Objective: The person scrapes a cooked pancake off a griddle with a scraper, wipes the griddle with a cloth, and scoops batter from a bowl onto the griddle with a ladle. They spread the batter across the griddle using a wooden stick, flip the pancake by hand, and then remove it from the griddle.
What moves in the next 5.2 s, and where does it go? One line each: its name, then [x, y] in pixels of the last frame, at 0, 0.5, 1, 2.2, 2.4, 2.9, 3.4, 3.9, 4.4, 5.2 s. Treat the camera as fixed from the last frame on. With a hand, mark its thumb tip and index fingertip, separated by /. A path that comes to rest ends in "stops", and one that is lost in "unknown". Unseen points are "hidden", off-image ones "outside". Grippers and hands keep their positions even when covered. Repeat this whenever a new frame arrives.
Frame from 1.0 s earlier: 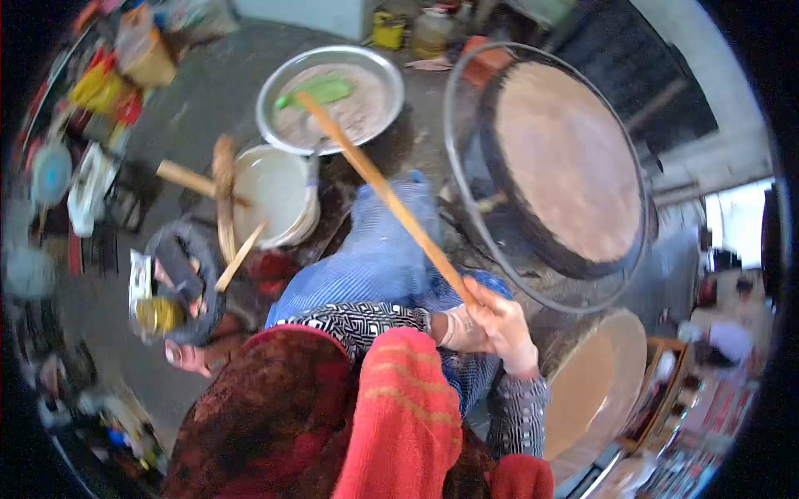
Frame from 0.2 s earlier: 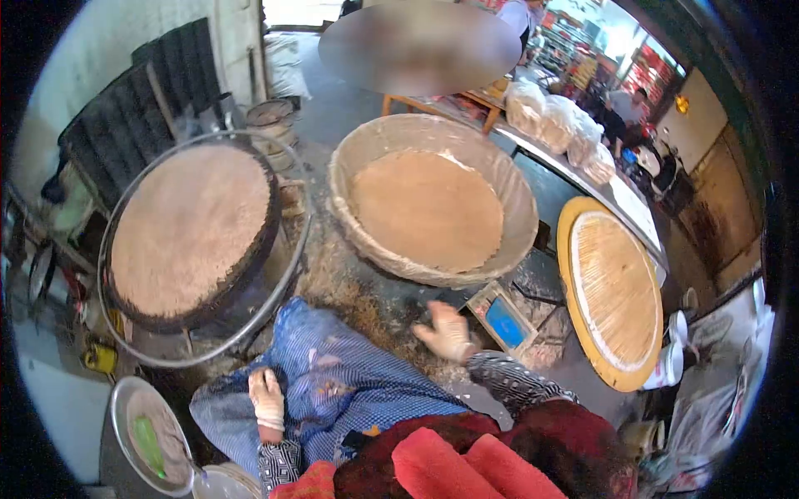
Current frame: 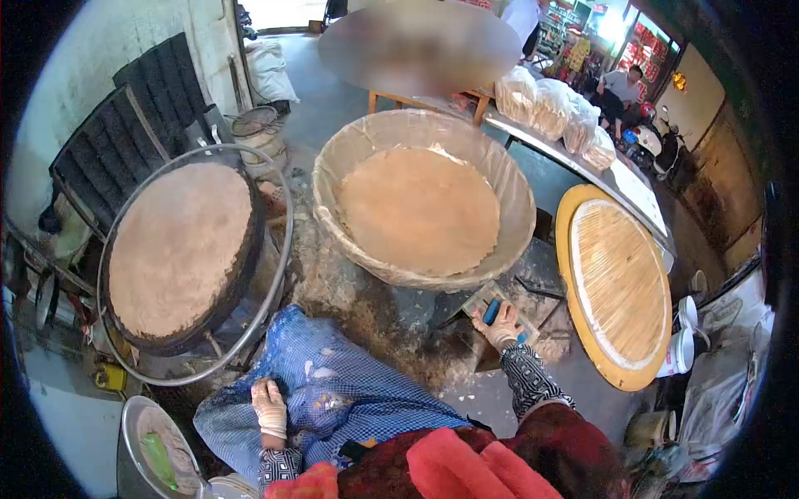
blue scraper: [496, 313] [458, 331] [192, 332] [185, 329] [187, 330] [180, 334] [172, 335] [170, 339] [156, 356] [158, 353]
large thin pancake: [180, 248] [180, 248] [180, 248] [179, 261] [186, 263] [176, 261] [168, 261] [155, 264] [146, 276] [158, 261]
round rotating griddle with metal ring: [190, 259] [190, 259] [190, 259] [190, 259] [190, 259] [190, 259] [190, 259] [189, 270] [173, 281] [194, 269]
left hand: [270, 385]/[268, 381] [224, 388]/[218, 378] [167, 408]/[153, 397] [238, 421]/[212, 409] [229, 426]/[205, 420] [226, 426]/[203, 422] [154, 412]/[140, 408] [197, 395]/[183, 391] [221, 404]/[201, 388] [230, 400]/[217, 401]
right hand: [471, 323]/[503, 301] [463, 319]/[464, 301] [230, 317]/[217, 314] [208, 297]/[208, 296] [210, 297]/[206, 297] [203, 299]/[201, 298] [198, 301]/[195, 301] [197, 308]/[192, 308] [191, 322]/[180, 324] [188, 321]/[177, 321]

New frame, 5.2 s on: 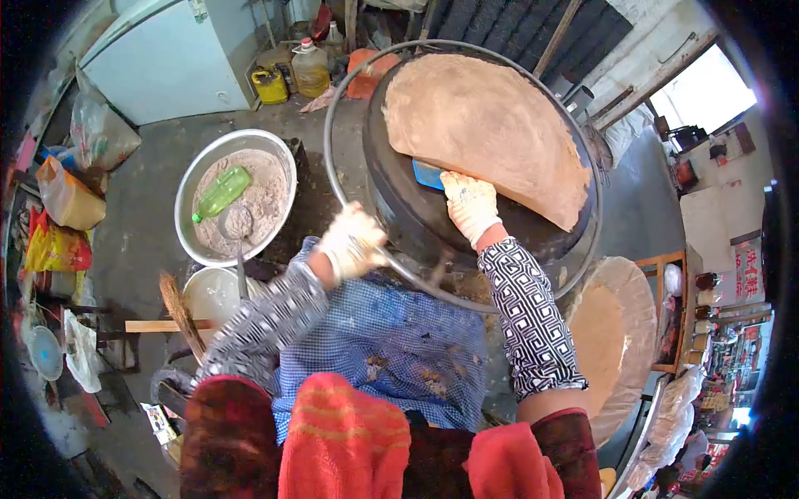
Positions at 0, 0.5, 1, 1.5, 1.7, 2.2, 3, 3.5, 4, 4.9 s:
blue scraper: [429, 175] [434, 177] [436, 180] [435, 178] [441, 174] [471, 159] [512, 287] [526, 363] [491, 304] hidden
large thin pancake: [489, 130] [504, 152] [507, 163] [512, 168] [515, 170] [535, 188] [496, 208] [506, 225] [514, 216] [524, 247]
round rotating griddle with metal ring: [474, 162] [483, 182] [481, 188] [479, 199] [479, 199] [479, 199] [479, 199] [480, 213] stops
left hand: [384, 263]/[374, 247] [409, 303]/[410, 279] [380, 289]/[378, 270] [427, 398]/[427, 381] [426, 393]/[423, 378] [428, 398]/[425, 387] [422, 409]/[421, 397] [401, 325]/[393, 316] [442, 292]/[454, 249] [483, 333]/[499, 306]
right hand: [453, 190]/[445, 175] [453, 198]/[451, 181] [456, 198]/[452, 185] [454, 196]/[452, 187] [460, 191]/[458, 183] [485, 174]/[485, 171] [565, 227]/[568, 219] [534, 384]/[540, 371] [501, 325]/[506, 310] [514, 484]/[521, 481]

